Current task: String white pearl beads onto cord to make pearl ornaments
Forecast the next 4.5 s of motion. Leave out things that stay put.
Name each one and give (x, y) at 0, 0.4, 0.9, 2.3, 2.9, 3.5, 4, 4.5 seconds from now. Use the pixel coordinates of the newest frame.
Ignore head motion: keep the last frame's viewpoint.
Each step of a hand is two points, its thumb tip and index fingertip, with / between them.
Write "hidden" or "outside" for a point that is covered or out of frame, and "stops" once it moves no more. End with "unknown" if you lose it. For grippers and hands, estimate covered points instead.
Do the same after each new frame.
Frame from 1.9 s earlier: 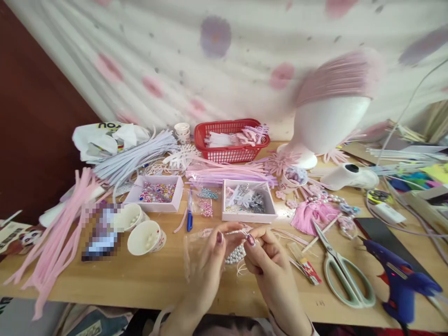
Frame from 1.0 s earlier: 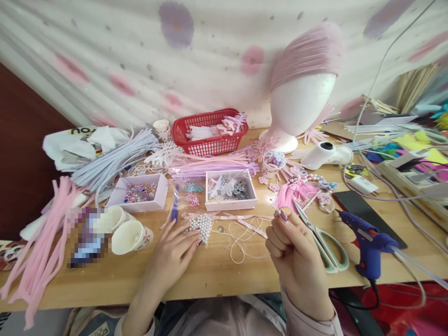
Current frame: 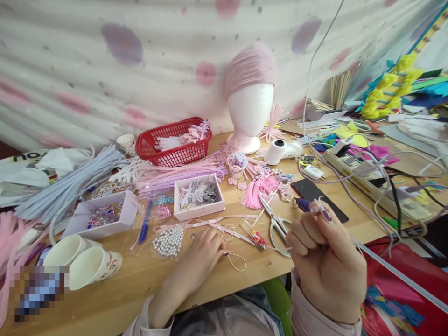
thin white looped cord: (234, 256) (244, 197) (239, 217) (146, 258) (164, 267) (146, 290) (147, 287) (147, 287)
blue hot glue gun: (305, 205) (305, 205) (305, 205) (305, 205) (305, 205) (305, 205) (287, 230) (259, 268)
left hand: (221, 245)/(222, 252) (237, 167)/(242, 166) (221, 205)/(237, 199) (140, 238)/(159, 229) (153, 274)/(162, 280) (197, 268)/(205, 262) (193, 269)/(199, 270) (194, 267)/(200, 267)
right hand: (320, 211)/(322, 229) (328, 221)/(327, 239) (259, 205)/(263, 221) (149, 254)/(155, 246) (168, 264)/(174, 262) (294, 265)/(301, 266) unknown

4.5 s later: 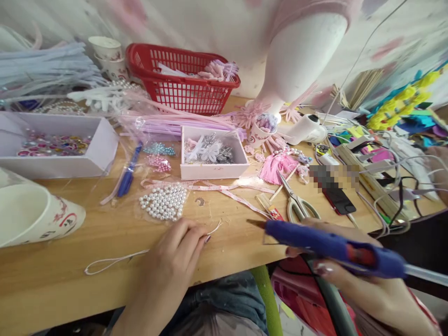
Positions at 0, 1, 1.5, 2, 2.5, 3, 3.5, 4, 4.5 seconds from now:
blue hot glue gun: (333, 248) (261, 238) (262, 232) (258, 234) (247, 206) (392, 212) (351, 192) (351, 198) (351, 198)
thin wooden stick: (282, 186) (282, 186) (282, 186) (282, 186) (282, 186) (282, 186) (282, 186) (282, 186) (287, 177)
right hand: (315, 255)/(302, 244) (248, 251)/(267, 251) (251, 244)/(271, 249) (247, 246)/(266, 245) (238, 211)/(247, 207) (371, 200)/(354, 209) (333, 186)/(327, 192) (293, 201)/(290, 211) (268, 188)/(273, 187)

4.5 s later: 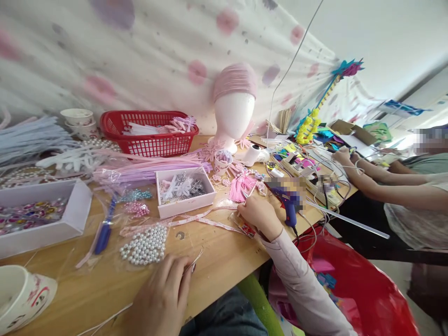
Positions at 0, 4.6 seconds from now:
thin wooden stick: (249, 194) (232, 233)
right hand: (237, 207)/(242, 204) (229, 233)/(224, 243)

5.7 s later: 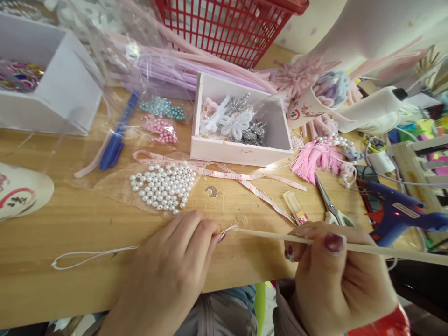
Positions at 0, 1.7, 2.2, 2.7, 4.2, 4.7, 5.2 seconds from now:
thin wooden stick: (343, 246) outside (397, 236) stops
right hand: (324, 225)/(303, 235) (389, 261)/(388, 246) outside/(444, 221) unknown

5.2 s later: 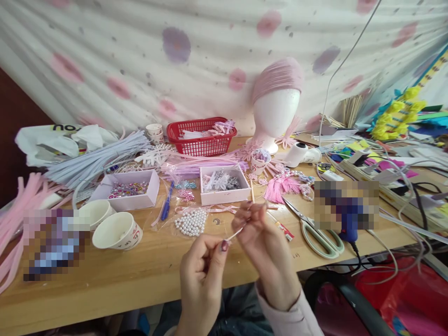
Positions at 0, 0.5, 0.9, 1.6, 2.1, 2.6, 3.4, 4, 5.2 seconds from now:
thin white looped cord: (235, 233) (190, 256) (168, 275) (229, 235) (230, 240) (228, 245) (214, 264) (222, 268) (199, 261)
left hand: (223, 239)/(223, 259) (169, 224)/(165, 236) (160, 223)/(156, 227) (235, 241)/(234, 249) (231, 234)/(235, 237) (227, 222)/(226, 227) (224, 242)/(234, 247) (197, 233)/(204, 245) (218, 244)/(227, 245)
right hand: (263, 204)/(256, 209) (282, 204)/(294, 234) (290, 201)/(286, 194) (231, 239)/(225, 234) (228, 236)/(229, 246) (235, 238)/(234, 261) (236, 248)/(237, 267) (237, 246)/(238, 267) (233, 248)/(225, 259)

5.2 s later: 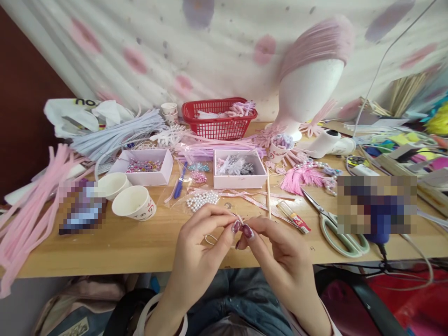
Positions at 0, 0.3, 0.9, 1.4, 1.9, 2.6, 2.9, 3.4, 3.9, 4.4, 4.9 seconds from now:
thin white looped cord: (212, 239) (213, 239) (215, 241) (227, 246) (214, 241) (221, 244) (237, 236) (234, 244) (220, 241) (230, 247) (221, 243)
left hand: (232, 226)/(242, 228) (232, 224)/(242, 229) (231, 227)/(242, 234) (202, 214)/(210, 231) (237, 225)/(247, 226) (231, 228)/(242, 231) (222, 224)/(232, 226) (226, 222)/(228, 246) (232, 234)/(244, 237) (215, 228)/(225, 233) (233, 236)/(246, 239)
right hand: (248, 231)/(239, 241) (247, 233)/(243, 248) (247, 237)/(245, 252) (253, 231)/(251, 249) (251, 234)/(249, 252) (250, 234)/(247, 252) (249, 234)/(245, 252) (249, 236)/(242, 247) (247, 240)/(245, 257) stops

